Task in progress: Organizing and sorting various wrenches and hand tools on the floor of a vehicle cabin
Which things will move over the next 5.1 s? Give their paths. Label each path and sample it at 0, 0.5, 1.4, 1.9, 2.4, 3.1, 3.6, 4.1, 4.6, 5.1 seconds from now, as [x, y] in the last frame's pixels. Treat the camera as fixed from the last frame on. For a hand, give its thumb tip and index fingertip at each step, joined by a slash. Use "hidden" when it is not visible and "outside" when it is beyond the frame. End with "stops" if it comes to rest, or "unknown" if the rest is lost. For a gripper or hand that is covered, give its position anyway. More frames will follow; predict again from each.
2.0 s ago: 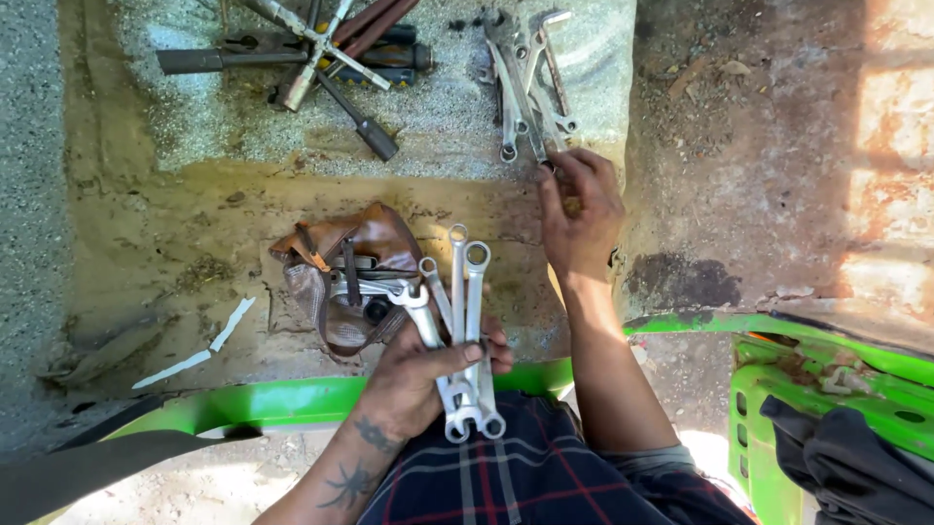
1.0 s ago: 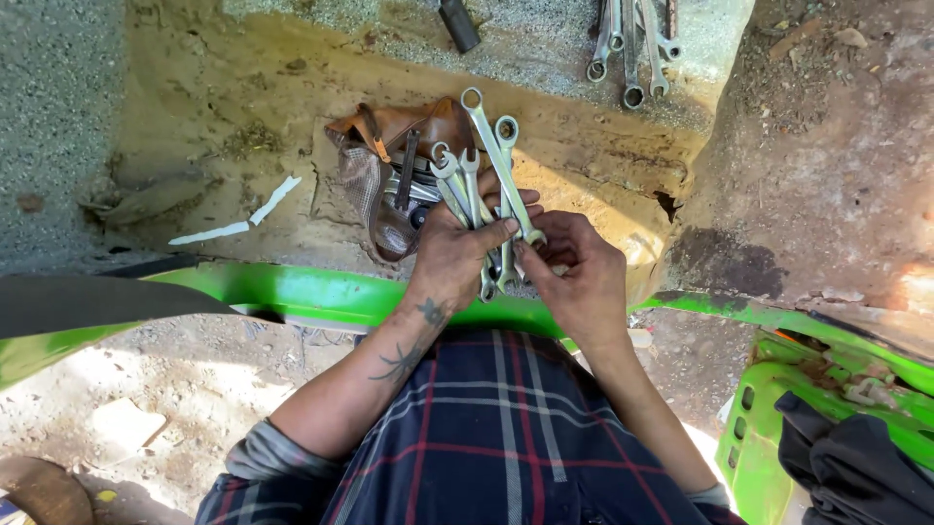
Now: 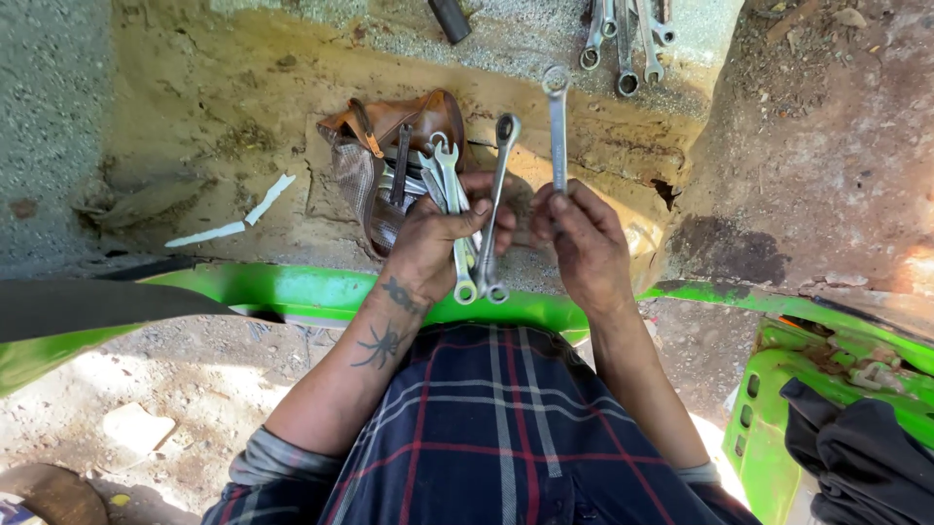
long silver combination wrench: [559, 143] [591, 87] hidden hidden hidden hidden hidden hidden hidden hidden
silver combination wrench: [496, 197] [525, 207] hidden hidden hidden hidden hidden hidden hidden hidden
flat utility knife blade: hidden [511, 248] [501, 199] [509, 182] [569, 96] [563, 50] stops
silver combination wrench: [455, 219] [463, 215] [464, 200] [470, 192] [453, 204] [505, 207] [542, 158] hidden hidden hidden
stamped silver combination wrench: hidden hidden hidden hidden hidden [456, 232] [464, 244] [476, 248] [521, 245] [561, 211]
silver double ring spanner: hidden hidden hidden hidden hidden [473, 232] [484, 244] [494, 239] [508, 233] [520, 241]
broken single-ended ring spanner: hidden hidden hidden hidden hidden hidden hidden [464, 263] [469, 262] [487, 266]
left hand: [487, 205]/[496, 179] [504, 207]/[501, 182] [487, 220]/[502, 147] [478, 231]/[515, 125] [444, 214]/[461, 215] [485, 231]/[500, 204] [491, 229]/[511, 212] [475, 298]/[519, 209] [491, 270]/[522, 207] [525, 271]/[541, 227]
right hand: [559, 203]/[539, 201] [563, 147]/[543, 171] [681, 10]/outside [512, 230]/[545, 202] [578, 124]/[583, 121] [521, 172]/[515, 173] [554, 134]/[548, 147] outside [553, 171]/[539, 175] [621, 115]/[583, 124]

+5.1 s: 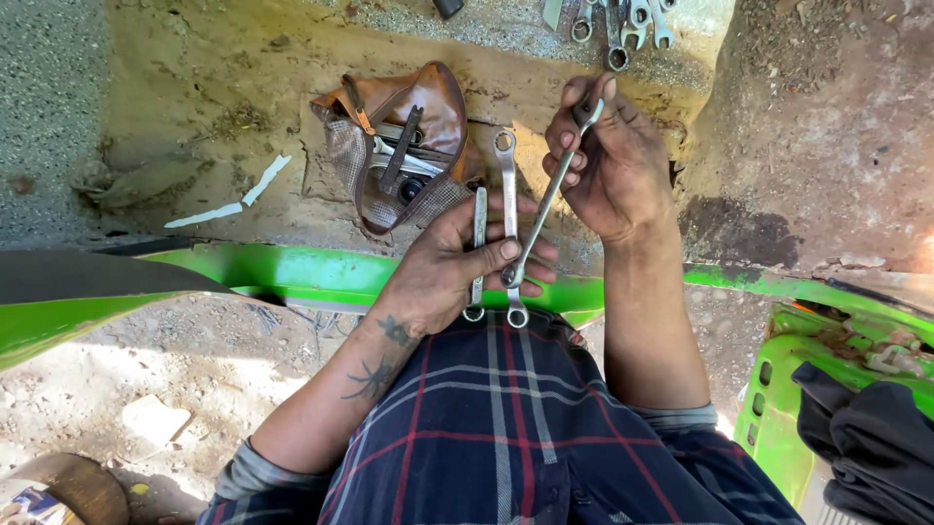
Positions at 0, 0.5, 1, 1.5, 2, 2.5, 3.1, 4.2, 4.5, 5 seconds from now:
stamped silver combination wrench: [552, 190] [556, 182] [554, 179] [561, 178] [555, 166] [532, 160] [543, 160] [562, 164] [566, 166] [595, 157]
silver double ring spanner: [511, 222] [506, 227] [507, 226] [496, 228] [487, 218] [481, 213] [490, 222] [501, 224] [504, 226] [496, 218]
broken single-ended ring spanner: [477, 248] [477, 251] [477, 250] [468, 249] [458, 228] [461, 226] [467, 241] [474, 246] [476, 249] [461, 242]
left hand: [515, 252]/[532, 207] [515, 252]/[528, 206] [519, 255]/[533, 206] [514, 252]/[527, 207] [510, 244]/[512, 202] [504, 235]/[504, 200] [506, 241]/[515, 206] [512, 242]/[529, 210] [517, 250]/[532, 214] [492, 226]/[520, 195]
right hand: [612, 88]/[573, 98] [599, 116]/[588, 87] [592, 119]/[577, 82] [610, 109]/[598, 79] [619, 83]/[554, 66] [570, 103]/[567, 84] [585, 102]/[581, 80] [608, 99]/[587, 96] [611, 99]/[586, 105] [607, 140]/[574, 123]

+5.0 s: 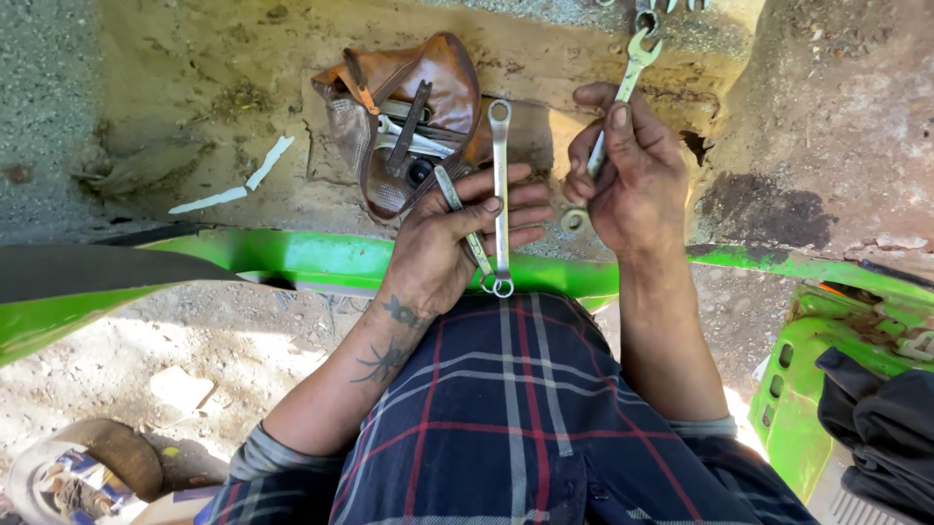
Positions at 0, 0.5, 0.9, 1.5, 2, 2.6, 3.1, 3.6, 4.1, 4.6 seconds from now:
stamped silver combination wrench: [609, 131] [575, 165] [559, 171] [567, 161] stops
silver double ring spanner: [501, 197] [471, 182] [484, 182] [497, 144] [520, 152] [476, 156] [515, 167] [515, 158] [523, 153] [526, 136]
broken single-ended ring spanner: [464, 223] [437, 214] [448, 213] [446, 204] [419, 186] [425, 180] [428, 166] [450, 141] [467, 136] [485, 130]
left hand: [497, 206]/[526, 172] [469, 193]/[487, 154] [468, 220]/[503, 151] [461, 220]/[485, 130] [476, 165]/[475, 135] [430, 135]/[466, 106] [354, 121]/[430, 71] [474, 185]/[480, 109] [472, 169]/[484, 120] [489, 182]/[491, 123]
right hand: [621, 111]/[586, 93] [572, 148]/[562, 167] [567, 153]/[587, 179] [518, 195]/[502, 185] [509, 212]/[511, 208] [501, 227]/[500, 193] [472, 254]/[483, 196] [494, 216]/[492, 197] [495, 214]/[494, 208] [557, 173]/[543, 215]

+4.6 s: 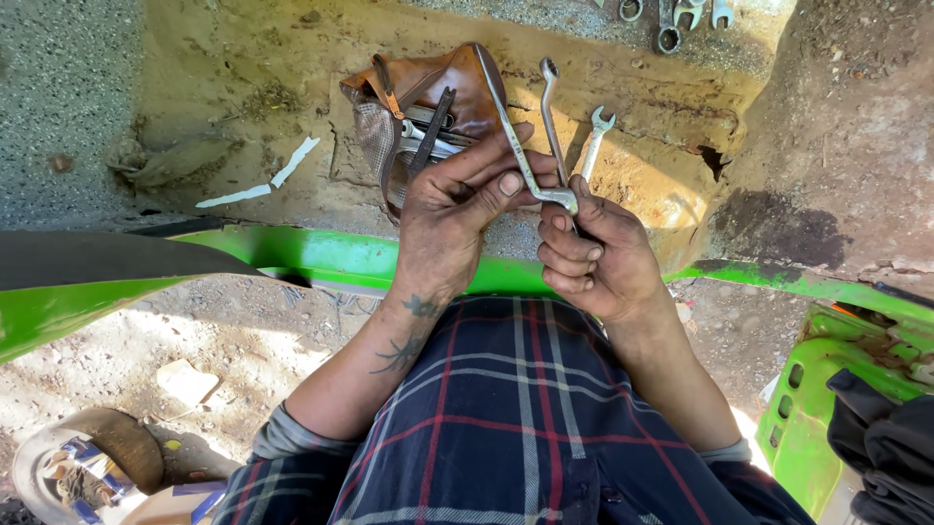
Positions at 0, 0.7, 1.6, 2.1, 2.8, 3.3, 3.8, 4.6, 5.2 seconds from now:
silver double ring spanner: [556, 146] [752, 41] hidden hidden hidden hidden hidden hidden hidden
broken single-ended ring spanner: [514, 139] [570, 182] stops
left hand: [518, 189]/[523, 132] [584, 205]/[583, 156] [600, 74]/[606, 37] [700, 14]/outside [668, 7]/outside outside outside [373, 166]/[381, 82] [362, 153]/[376, 82]
right hand: [584, 183]/[569, 223] [743, 91]/[747, 49] outside [740, 12]/outside [715, 9]/outside outside [728, 32]/outside [481, 225]/[470, 199] [491, 206]/[486, 181]

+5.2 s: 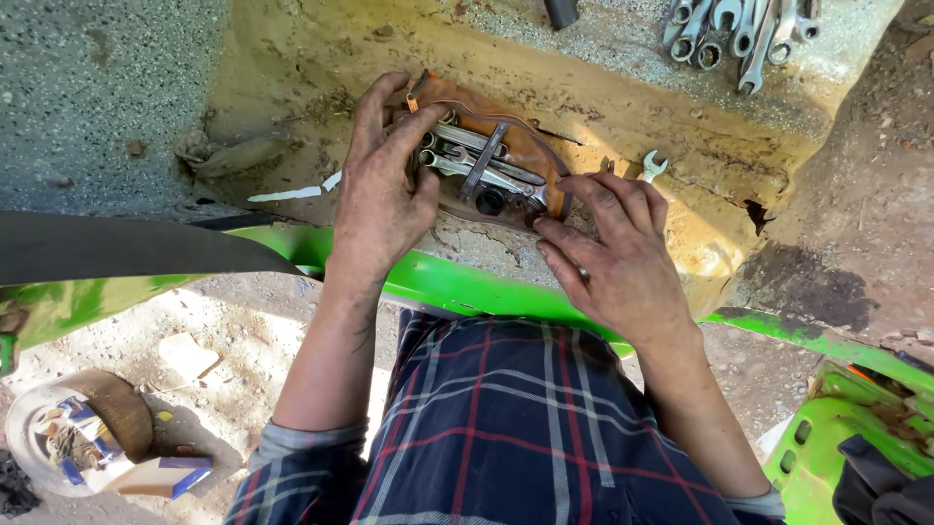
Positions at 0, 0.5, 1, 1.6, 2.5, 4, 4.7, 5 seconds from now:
brown leather tool pouch: [482, 160] [479, 158] [513, 150] [513, 150] [513, 150] [488, 147] [520, 150] [520, 150]
dark offset ring spanner: hidden hidden [523, 201] [586, 195] hidden hidden hidden hidden
slim silver combination wrench: hidden hidden hidden hidden [515, 180] [483, 161] [466, 165] [498, 167]
left hand: [419, 179]/[446, 115] [419, 160]/[420, 149] [430, 143]/[446, 129] [505, 148]/[514, 132] [603, 261]/[616, 241] [447, 174]/[462, 141] [377, 174]/[339, 141] [401, 179]/[368, 150]
right hand: [541, 250]/[539, 225] [540, 253]/[528, 219] [566, 240]/[564, 211] [646, 229]/[646, 216] [814, 33]/[825, 29] [510, 183]/[507, 167] [544, 189]/[559, 155] [572, 184]/[594, 152]

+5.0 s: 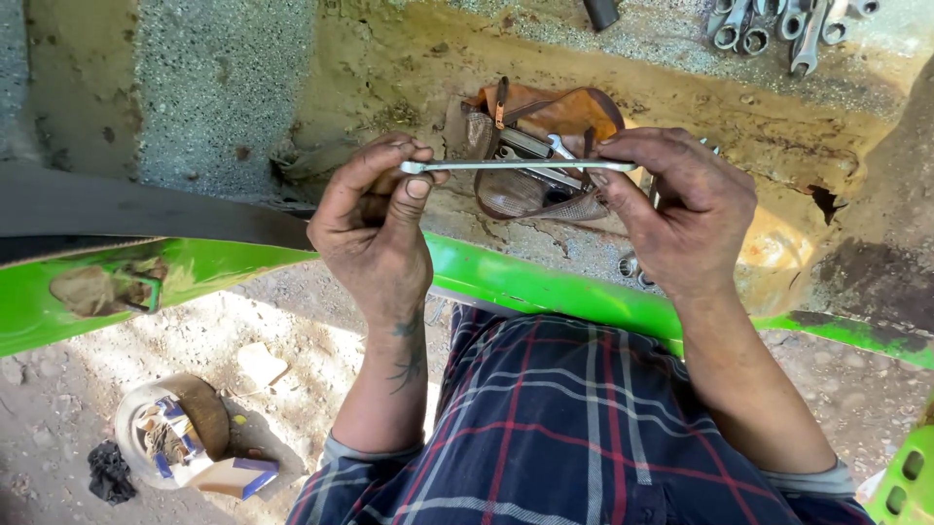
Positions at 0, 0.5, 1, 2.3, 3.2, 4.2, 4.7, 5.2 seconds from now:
brown leather tool pouch: [540, 150] [540, 150] [540, 150] [511, 151] [533, 145] stops
slim silver combination wrench: [518, 165] [525, 166] [603, 154] hidden hidden hidden hidden hidden
small silver combination wrench: hidden hidden hidden [510, 171] [554, 176] [606, 191] [694, 214] [681, 221]
left hand: [429, 180]/[400, 154] [416, 153]/[420, 175] [504, 193]/[488, 159] [473, 153]/[473, 152] [462, 154]/[500, 156] [547, 188]/[527, 169] [680, 197]/[694, 161] [499, 149]/[488, 139]
right hand: [591, 178]/[610, 146] [610, 166]/[617, 142] [731, 140]/[696, 147] [538, 194]/[542, 170] [627, 185]/[638, 159] [678, 224]/[700, 210] [679, 272]/[679, 256] [679, 261]/[681, 247]

